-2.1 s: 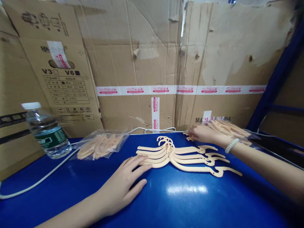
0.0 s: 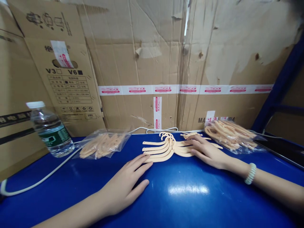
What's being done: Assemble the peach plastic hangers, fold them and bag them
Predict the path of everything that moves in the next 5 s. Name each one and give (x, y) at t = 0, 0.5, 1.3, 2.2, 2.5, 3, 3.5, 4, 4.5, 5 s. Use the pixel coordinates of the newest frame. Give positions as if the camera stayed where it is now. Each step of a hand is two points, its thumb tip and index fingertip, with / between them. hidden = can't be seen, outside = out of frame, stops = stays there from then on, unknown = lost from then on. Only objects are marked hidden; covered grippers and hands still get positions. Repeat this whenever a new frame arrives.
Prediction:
peach plastic hanger: (173, 152) (173, 152) (173, 152) (177, 148) (179, 147) (184, 150) (185, 155) (185, 158) (180, 158) (177, 145)
peach hanger end piece: hidden hidden (151, 167) (135, 160) (134, 157) (133, 161) (131, 159) (130, 159) (125, 159) (125, 158)
left hand: (145, 180)/(154, 164) (144, 180)/(156, 169) (159, 179)/(160, 177) (145, 160)/(139, 166) (143, 161)/(138, 162) (147, 168)/(144, 167) (145, 164)/(141, 167) (144, 163)/(140, 167) (141, 160)/(134, 166) (141, 158)/(138, 164)
right hand: (190, 150)/(183, 144) (189, 146)/(183, 140) (185, 211)/(165, 177) (189, 158)/(193, 162) (190, 156)/(188, 153) (193, 156)/(190, 153) (193, 157)/(190, 154) (193, 160)/(190, 158) (192, 167)/(187, 167) (190, 159)/(186, 155)

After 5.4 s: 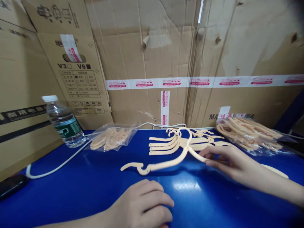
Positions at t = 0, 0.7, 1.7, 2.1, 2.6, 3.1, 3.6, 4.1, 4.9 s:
peach plastic hanger: (187, 148) (183, 157) (181, 155) stops
peach plastic hanger: (179, 144) (179, 144) (179, 144) (179, 144) (179, 144) (179, 144) (179, 144) (179, 144) (186, 135)
peach hanger end piece: hidden hidden hidden hidden hidden hidden (191, 129) (167, 172) (129, 143)
left hand: (169, 218)/(181, 221) (160, 206)/(167, 177) (159, 210)/(173, 188) (159, 208)/(177, 196) (160, 212)/(177, 197) (162, 211)/(178, 200) (164, 181)/(171, 174) (159, 173)/(159, 177) (141, 149)/(137, 149)
right hand: (205, 161)/(201, 161) (202, 166)/(201, 168) (221, 158)/(221, 160) (218, 141)/(208, 140) (216, 142)/(206, 139) (217, 142)/(209, 141) (213, 144)/(198, 136) (204, 160)/(186, 154) (206, 148)/(204, 145)

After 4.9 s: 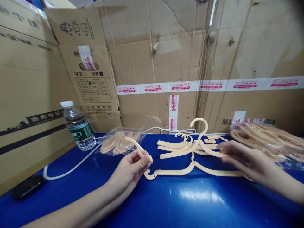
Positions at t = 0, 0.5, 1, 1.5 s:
peach plastic hanger: (198, 142) (205, 159) (204, 171) (197, 162)
peach hanger end piece: (140, 149) (144, 155) (141, 159) (132, 157)
left hand: (153, 157)/(148, 156) (156, 162)/(151, 163) (158, 169)/(147, 169) (155, 164)/(144, 166)
right hand: (222, 157)/(219, 153) (225, 164)/(220, 162) (233, 171)/(222, 167) (229, 179)/(221, 173)

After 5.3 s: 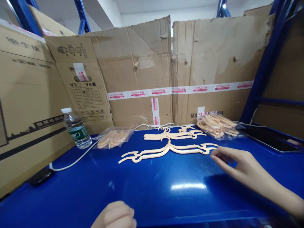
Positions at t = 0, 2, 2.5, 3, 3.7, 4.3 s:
peach hanger end piece: hidden hidden hidden hidden (163, 146) (151, 145)
right hand: (212, 156)/(213, 161) (195, 137)/(191, 138) (183, 126)/(186, 126) (188, 124)/(189, 126) (161, 147)/(163, 149) (174, 133)/(172, 133)

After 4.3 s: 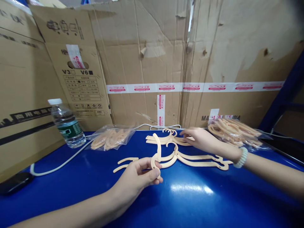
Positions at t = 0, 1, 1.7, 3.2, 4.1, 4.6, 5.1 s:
peach plastic hanger: (172, 139) (189, 154) (191, 163) (179, 167) (178, 157) stops
peach hanger end piece: (157, 155) (132, 157) (136, 158) (118, 194) (131, 160) stops
left hand: (165, 170)/(160, 170) (143, 162)/(137, 167) (143, 164)/(140, 170) (153, 223)/(165, 197) (151, 203)/(164, 175) (152, 182)/(168, 167) (147, 173)/(163, 171)
right hand: (184, 138)/(181, 137) (201, 162)/(198, 161) (201, 168)/(194, 163) (200, 176)/(201, 181) (204, 162)/(201, 158) (201, 162)/(192, 155) (204, 156)/(199, 150)

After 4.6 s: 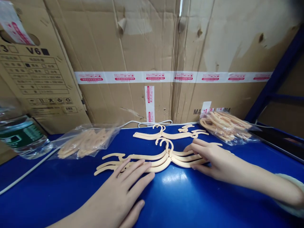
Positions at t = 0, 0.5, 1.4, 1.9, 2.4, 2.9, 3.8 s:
peach hanger end piece: hidden hidden hidden hidden (185, 125) (150, 170) (126, 164)
left hand: (139, 200)/(158, 177) (131, 188)/(152, 182) (138, 187)/(149, 189) (140, 188)/(151, 187) unknown
right hand: (196, 164)/(186, 157) (200, 157)/(193, 149) (203, 144)/(209, 152) (189, 131)/(190, 135) (183, 125)/(179, 126) (151, 174)/(160, 167) (177, 138)/(176, 138)

